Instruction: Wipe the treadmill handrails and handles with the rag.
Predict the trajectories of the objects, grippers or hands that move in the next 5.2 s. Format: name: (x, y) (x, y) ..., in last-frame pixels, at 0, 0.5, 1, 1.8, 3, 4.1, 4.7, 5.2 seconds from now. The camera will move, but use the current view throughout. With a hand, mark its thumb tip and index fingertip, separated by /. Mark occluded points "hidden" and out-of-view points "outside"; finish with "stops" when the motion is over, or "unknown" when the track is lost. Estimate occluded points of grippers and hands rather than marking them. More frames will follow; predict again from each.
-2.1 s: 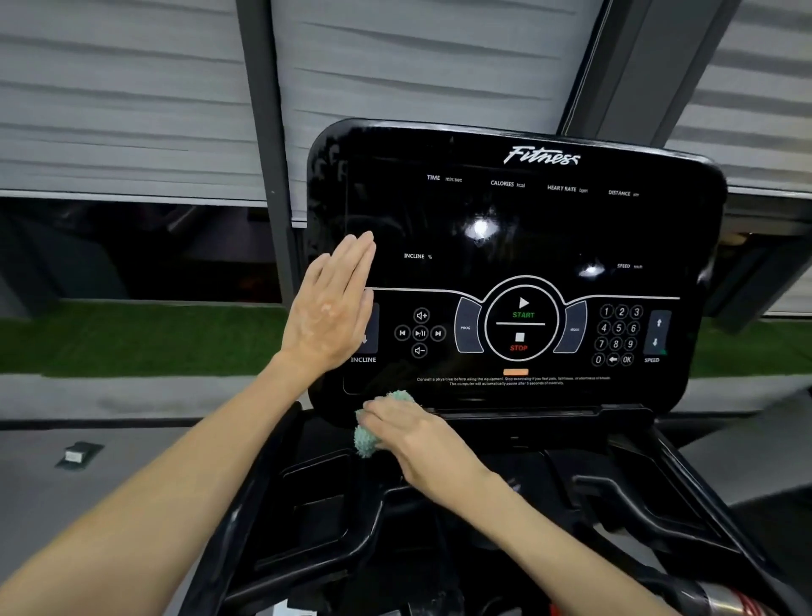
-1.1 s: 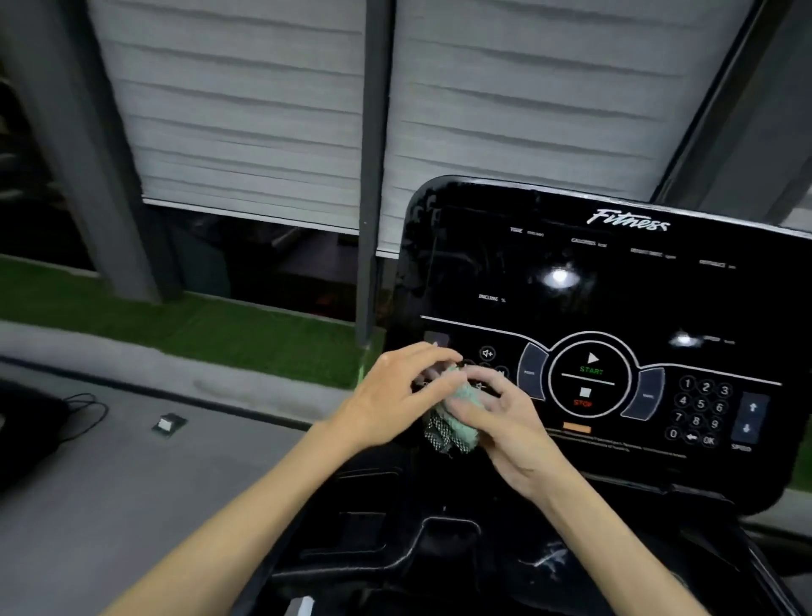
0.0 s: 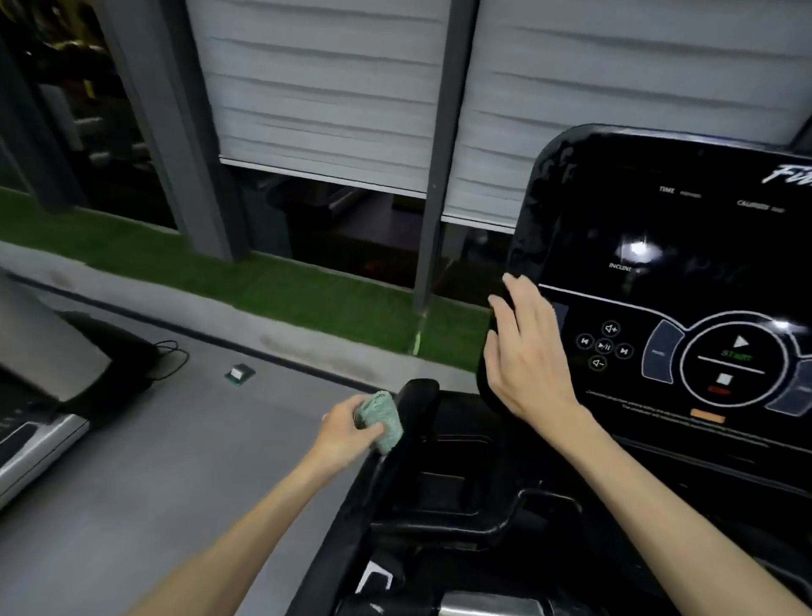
green rag: (381, 419) (403, 391) (434, 391) (388, 468) (403, 454) (414, 433) (412, 430) (379, 471)
left hand: (384, 427)/(383, 408) (401, 396)/(406, 380) (427, 391)/(434, 386) (350, 498)/(390, 473) (371, 462)/(398, 467) (379, 437)/(413, 442) (392, 427)/(420, 420) (348, 477)/(380, 474)
right hand: (500, 332)/(502, 300) (502, 298)/(528, 251) stops

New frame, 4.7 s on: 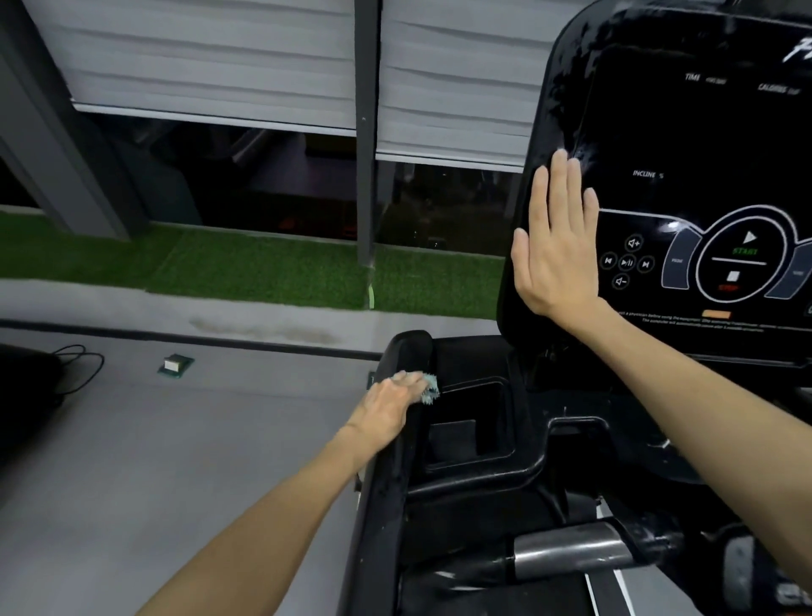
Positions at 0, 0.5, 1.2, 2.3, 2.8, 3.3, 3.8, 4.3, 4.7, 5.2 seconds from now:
green rag: (421, 387) (400, 437) (391, 497) (394, 484) (410, 402) (433, 339) (441, 351) (436, 366) (451, 343) (446, 367)
left hand: (399, 389)/(426, 375) (367, 452)/(401, 440) (348, 546)/(399, 508) (364, 527)/(409, 491) (395, 409)/(412, 398) (411, 335)/(430, 326) (423, 351)/(443, 343) (412, 395)/(437, 379) (433, 337)/(444, 337) (414, 415)/(447, 391)
right hand: (522, 227)/(547, 166) (523, 225)/(548, 165) (515, 250)/(542, 195) stops

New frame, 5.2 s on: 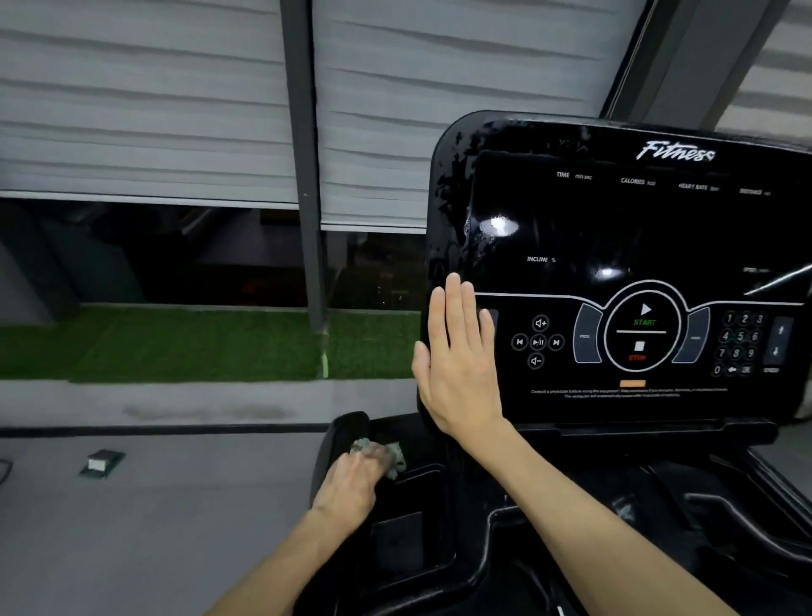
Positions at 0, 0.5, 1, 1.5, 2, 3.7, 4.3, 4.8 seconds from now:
green rag: (383, 456) (387, 457) (401, 418) (394, 468) (411, 427) hidden (456, 538) (454, 469)
left hand: (350, 519)/(385, 484) (358, 479)/(385, 465) (386, 413)/(399, 410) (386, 472)/(398, 471) (402, 422)/(409, 418) (427, 430)/(434, 423) (428, 555)/(463, 526) (432, 480)/(453, 477)

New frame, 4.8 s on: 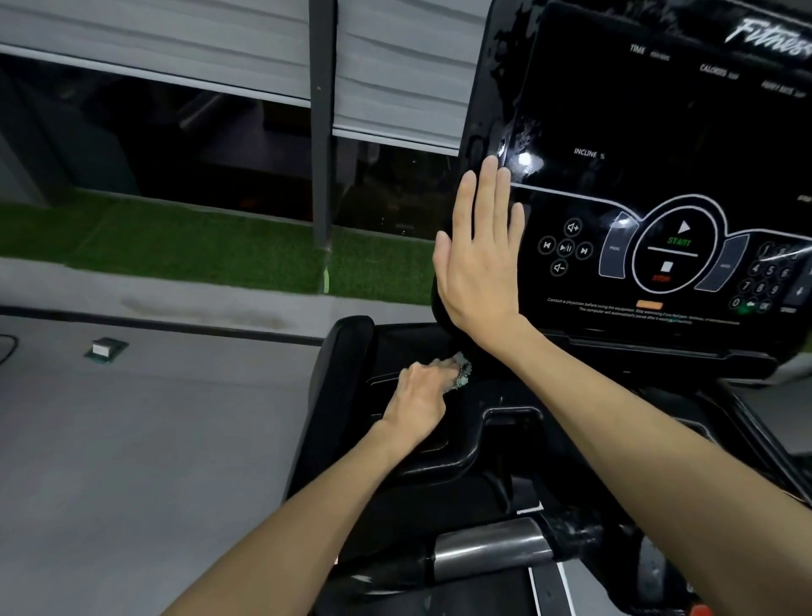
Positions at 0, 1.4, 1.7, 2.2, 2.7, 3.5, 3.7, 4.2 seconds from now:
green rag: (454, 371) (430, 431) (421, 431) (434, 437) (343, 479) (384, 474) (409, 468) (392, 473)
left hand: (432, 378)/(452, 378) (429, 419)/(437, 401) (464, 185)/(469, 166) (509, 208)/(511, 142) stops
right hand: (448, 228)/(476, 173) (440, 443)/(429, 422) (451, 438)/(433, 418) (484, 442)/(420, 423) (383, 467)/(332, 468) (432, 470)/(373, 480) (458, 461)/(393, 475) (430, 481)/(376, 484)

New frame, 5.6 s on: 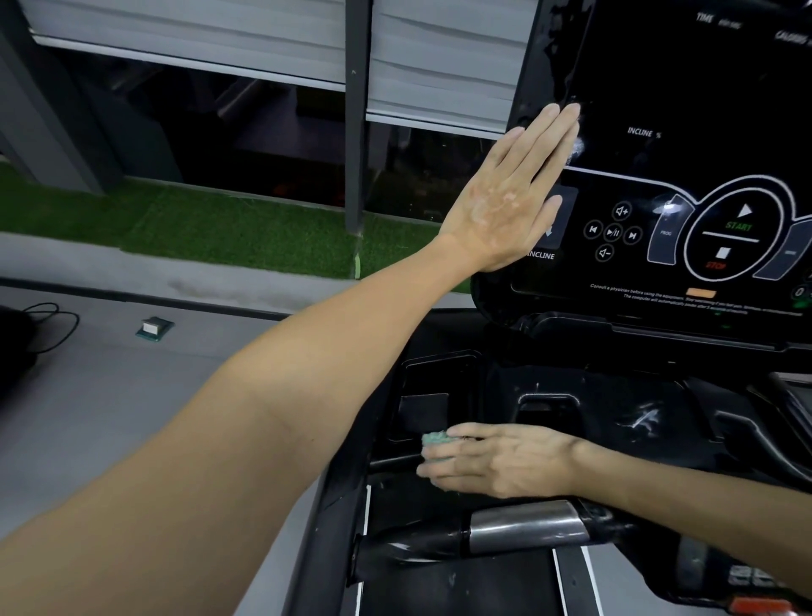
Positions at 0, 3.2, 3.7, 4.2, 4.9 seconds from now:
green rag: hidden hidden hidden (492, 449) (546, 399)

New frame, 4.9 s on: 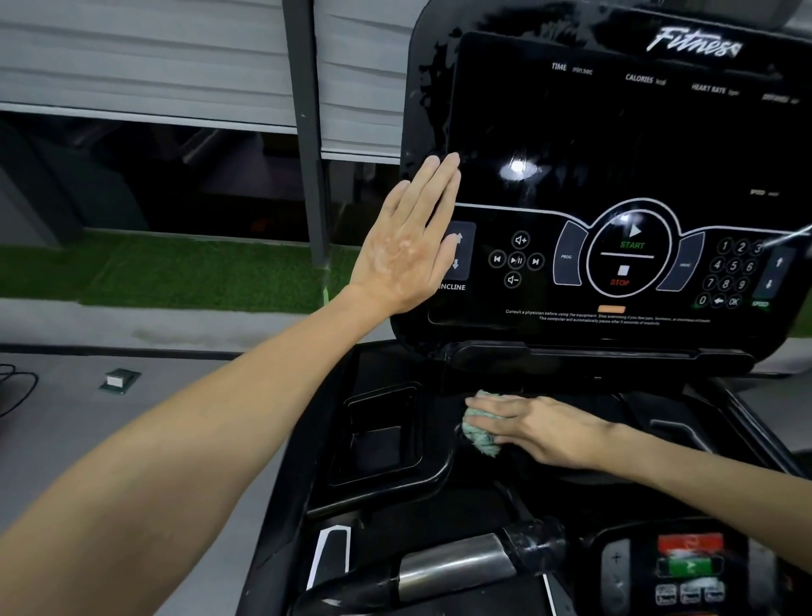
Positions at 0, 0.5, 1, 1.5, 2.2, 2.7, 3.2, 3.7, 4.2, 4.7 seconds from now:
green rag: (482, 425) (485, 425) (477, 424) (444, 428) (478, 422) (469, 410) (500, 409) (489, 411) (473, 412) (449, 421)
left hand: (449, 229)/(446, 169) (449, 228)/(446, 168) (449, 228)/(448, 168) (448, 229)/(447, 170) (461, 329)/(484, 300) (472, 448)/(474, 401) (476, 432)/(503, 388) (486, 449)/(497, 403) (450, 452)/(479, 407) (446, 449)/(456, 407)
right hand: (495, 431)/(464, 409) (501, 427)/(462, 412) (486, 426)/(457, 408) (448, 430)/(421, 411) (509, 403)/(488, 390) (583, 177)/(586, 117) (570, 185)/(578, 123) stops

